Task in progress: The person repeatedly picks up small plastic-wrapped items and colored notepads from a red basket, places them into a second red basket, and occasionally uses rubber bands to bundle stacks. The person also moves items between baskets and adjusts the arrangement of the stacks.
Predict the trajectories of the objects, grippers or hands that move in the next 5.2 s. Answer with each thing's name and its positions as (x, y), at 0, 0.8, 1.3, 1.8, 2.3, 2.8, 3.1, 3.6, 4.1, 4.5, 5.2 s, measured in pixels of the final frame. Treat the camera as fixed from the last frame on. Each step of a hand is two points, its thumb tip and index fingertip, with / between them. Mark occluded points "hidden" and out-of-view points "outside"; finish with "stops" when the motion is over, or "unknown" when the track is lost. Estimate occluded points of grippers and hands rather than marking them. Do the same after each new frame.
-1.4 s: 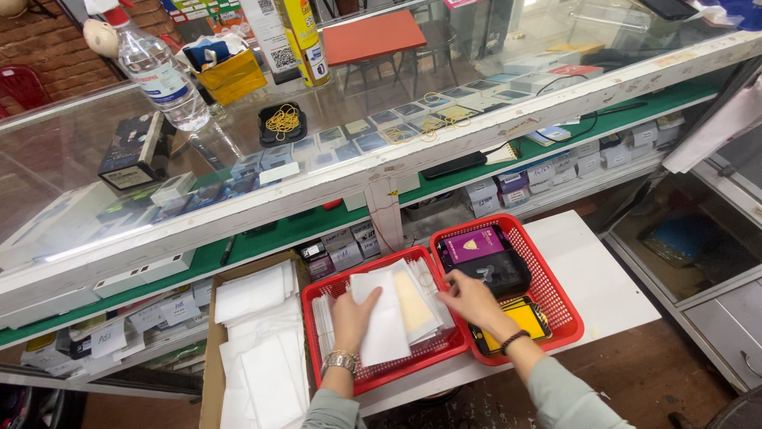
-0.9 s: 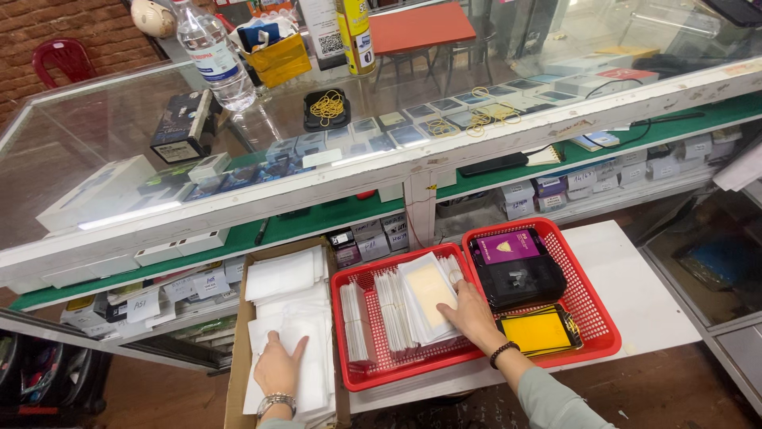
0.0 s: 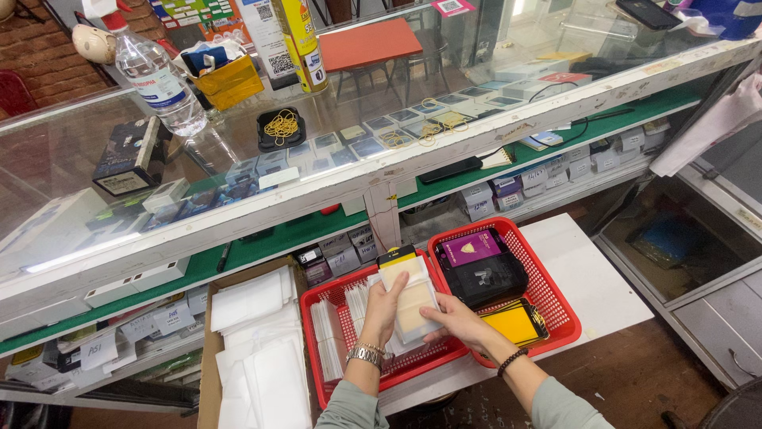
white translucent sleeve: (407, 306) (417, 318) (388, 304) (274, 377) (275, 378) (275, 378) (275, 378) (275, 378) hidden hidden hidden
white translucent sleeve: hidden hidden hidden (403, 304) (383, 288) (415, 312) (423, 324) (404, 319) (273, 369) (269, 377) (269, 377)
white translucent sleeve: hidden hidden hidden hidden hidden hidden (389, 290) (396, 298) (402, 305) (396, 298) (398, 289)
yellow and black screen protector: (405, 290) (510, 319) (508, 328) (508, 328) (508, 328) (508, 328) (508, 328) hidden hidden hidden hidden
yellow and black screen protector: hidden hidden hidden (403, 301) (384, 289) (418, 296) (475, 275) (509, 328) stops
left hand: (407, 271)/(414, 273) (423, 282)/(424, 286) (362, 268)/(366, 270) (282, 339)/(231, 329) (376, 257)/(382, 255) (426, 294)/(426, 295) (441, 310)/(435, 310) (407, 294)/(406, 289) (258, 344)/(239, 346) (361, 298)/(332, 263) (393, 261)/(398, 258)
right hand: (420, 305)/(414, 300) (529, 297)/(533, 287) (408, 308)/(412, 315) (410, 312)/(427, 289) (404, 312)/(398, 304) (426, 271)/(422, 260) (501, 247)/(494, 247) (506, 290)/(511, 268) (401, 313)/(423, 286) (409, 290)/(405, 281) (416, 308)/(409, 299)

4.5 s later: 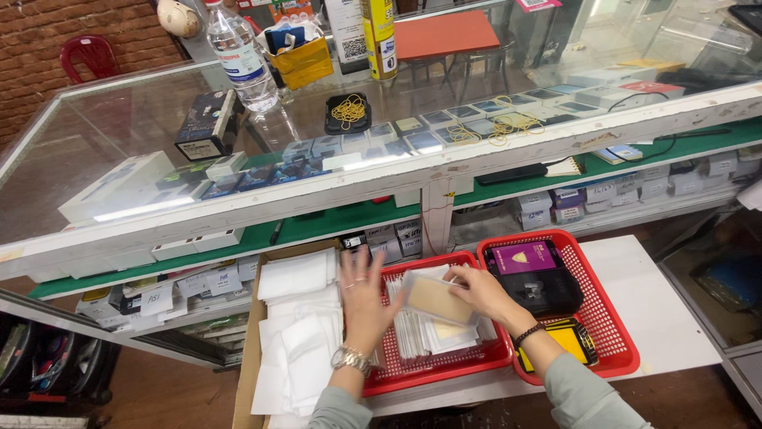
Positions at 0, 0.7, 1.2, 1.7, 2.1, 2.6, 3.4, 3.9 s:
white translucent sleeve: (437, 298) (442, 290) (438, 268) (453, 290) (457, 295) (481, 331) (474, 321) (463, 330)
yellow and black screen protector: (438, 299) (442, 290) (440, 268) (455, 291) (457, 276) (531, 296) (548, 349) (548, 349)
left hand: (401, 292)/(378, 253) (439, 260)/(443, 258) (411, 250)/(420, 242) (447, 262)/(449, 257) (460, 270)/(465, 272) (500, 323)/(485, 317) (466, 293)/(468, 294) (455, 305)/(453, 306)
right hand: (449, 292)/(446, 282) (455, 312)/(448, 301) (467, 289)/(461, 278) (467, 284)/(473, 265) (468, 304)/(458, 299) (545, 274)/(536, 272) (489, 320)/(488, 328) (469, 338)/(462, 340)

